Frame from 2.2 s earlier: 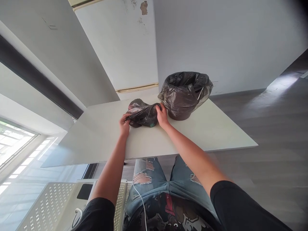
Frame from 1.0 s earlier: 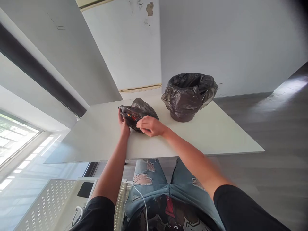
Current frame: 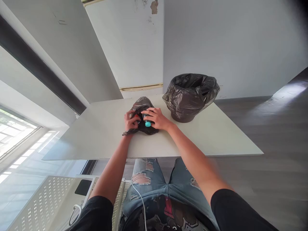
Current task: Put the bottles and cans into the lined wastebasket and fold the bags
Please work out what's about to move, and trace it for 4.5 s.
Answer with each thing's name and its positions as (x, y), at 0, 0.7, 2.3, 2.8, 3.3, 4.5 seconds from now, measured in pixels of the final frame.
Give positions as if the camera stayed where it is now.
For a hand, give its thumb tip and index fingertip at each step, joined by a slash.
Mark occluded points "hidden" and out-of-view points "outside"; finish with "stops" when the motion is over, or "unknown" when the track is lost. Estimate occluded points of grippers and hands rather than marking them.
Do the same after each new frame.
loose black plastic bag: (143, 116) (144, 118) (143, 119) (143, 118) (142, 119) (143, 122)
clear bottle with teal cap: (148, 122) (145, 122) (84, 114) (101, 108) (103, 110) (82, 113)
right hand: (149, 121)/(143, 122) (147, 122)/(141, 119) (154, 112)/(152, 109) (160, 113)/(152, 110) (154, 117)/(149, 119) (148, 122)/(145, 114)

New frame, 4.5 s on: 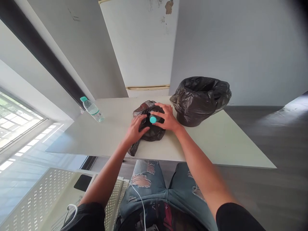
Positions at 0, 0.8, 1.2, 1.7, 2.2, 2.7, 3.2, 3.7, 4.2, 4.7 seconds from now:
loose black plastic bag: (148, 123) (150, 124) (149, 123) (152, 121) (152, 121) (153, 122) (155, 126) (155, 126) (153, 122) (153, 122)
clear bottle with teal cap: (154, 119) (104, 108) (103, 109) (104, 110) (103, 108) (83, 119) (74, 119) (76, 121) stops
orange soda can: hidden hidden hidden hidden (149, 121) (151, 122) (153, 119) (147, 113) (109, 118) (107, 116)
left hand: (146, 126)/(144, 117) (110, 111)/(100, 108) (111, 113)/(98, 109) (141, 114)/(141, 112) (111, 111)/(95, 112) (93, 123)/(81, 123) (90, 120)/(86, 121) (149, 117)/(139, 106) (113, 116)/(103, 113) (123, 110)/(122, 107)
right hand: (153, 123)/(151, 115) (152, 119)/(150, 118) (149, 126)/(147, 128) (147, 126)/(144, 117) (149, 126)/(146, 119) (150, 127)/(146, 118) (156, 112)/(155, 110) (156, 111)/(150, 111) (152, 121)/(156, 126) (155, 119)/(151, 118)

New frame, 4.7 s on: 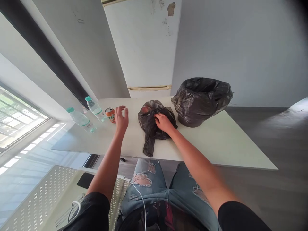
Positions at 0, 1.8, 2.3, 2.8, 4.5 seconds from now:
loose black plastic bag: (155, 122) hidden (165, 126) (159, 127) (156, 150)
orange soda can: hidden (133, 120) (107, 126) stops
right hand: (157, 119)/(153, 118) (134, 120)/(133, 113) (106, 132)/(103, 123) (127, 124)/(127, 125) (188, 130)/(190, 137)

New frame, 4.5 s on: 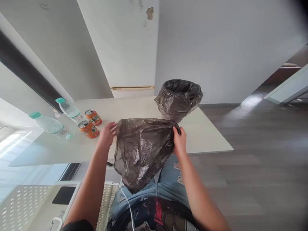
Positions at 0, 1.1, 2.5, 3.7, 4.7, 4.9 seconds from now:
loose black plastic bag: (143, 149) (137, 137) (140, 138) (141, 142) stops
right hand: (171, 127)/(173, 132) (149, 127)/(147, 119) (163, 157)/(159, 145) (168, 132)/(169, 134) (152, 140)/(149, 132) (152, 141)/(149, 132)

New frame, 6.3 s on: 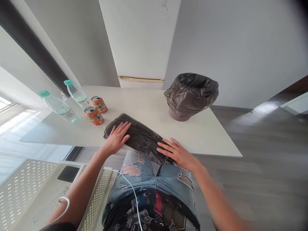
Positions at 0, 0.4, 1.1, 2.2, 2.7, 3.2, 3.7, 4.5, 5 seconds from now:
loose black plastic bag: (141, 139) (147, 144) (141, 128) (141, 121) (137, 119) (138, 120) (137, 120) (137, 119) (135, 118)
left hand: (130, 138)/(132, 125) (142, 124)/(146, 117) (131, 137)/(138, 137) (135, 124)/(132, 121) (143, 122)/(141, 116) (138, 112)/(139, 111) (141, 111)/(141, 106) (138, 119)/(138, 117) (129, 129)/(132, 130)
right hand: (174, 155)/(159, 149) (166, 175)/(157, 174) (145, 139)/(144, 134) (146, 105)/(144, 108) (142, 128)/(141, 121) (146, 122)/(143, 116) (146, 123)/(143, 119) (146, 123)/(145, 122) (144, 129)/(142, 129)

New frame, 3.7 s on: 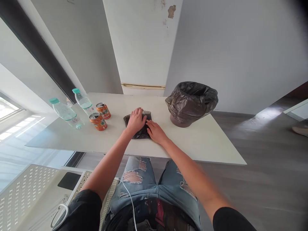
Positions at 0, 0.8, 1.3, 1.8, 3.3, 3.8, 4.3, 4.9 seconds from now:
loose black plastic bag: (139, 126) (140, 124) (138, 124) (138, 127) (138, 134) stops
left hand: (144, 117)/(143, 112) (140, 125)/(140, 123) (131, 135)/(134, 135) (131, 133)/(129, 137) (142, 133)/(144, 125) (143, 134)/(144, 126) (141, 135)/(139, 126) (134, 135)/(131, 127)
right hand: (148, 128)/(145, 124) (148, 129)/(147, 127) (146, 135)/(144, 134) (147, 134)/(146, 128) (144, 132)/(140, 125) stops

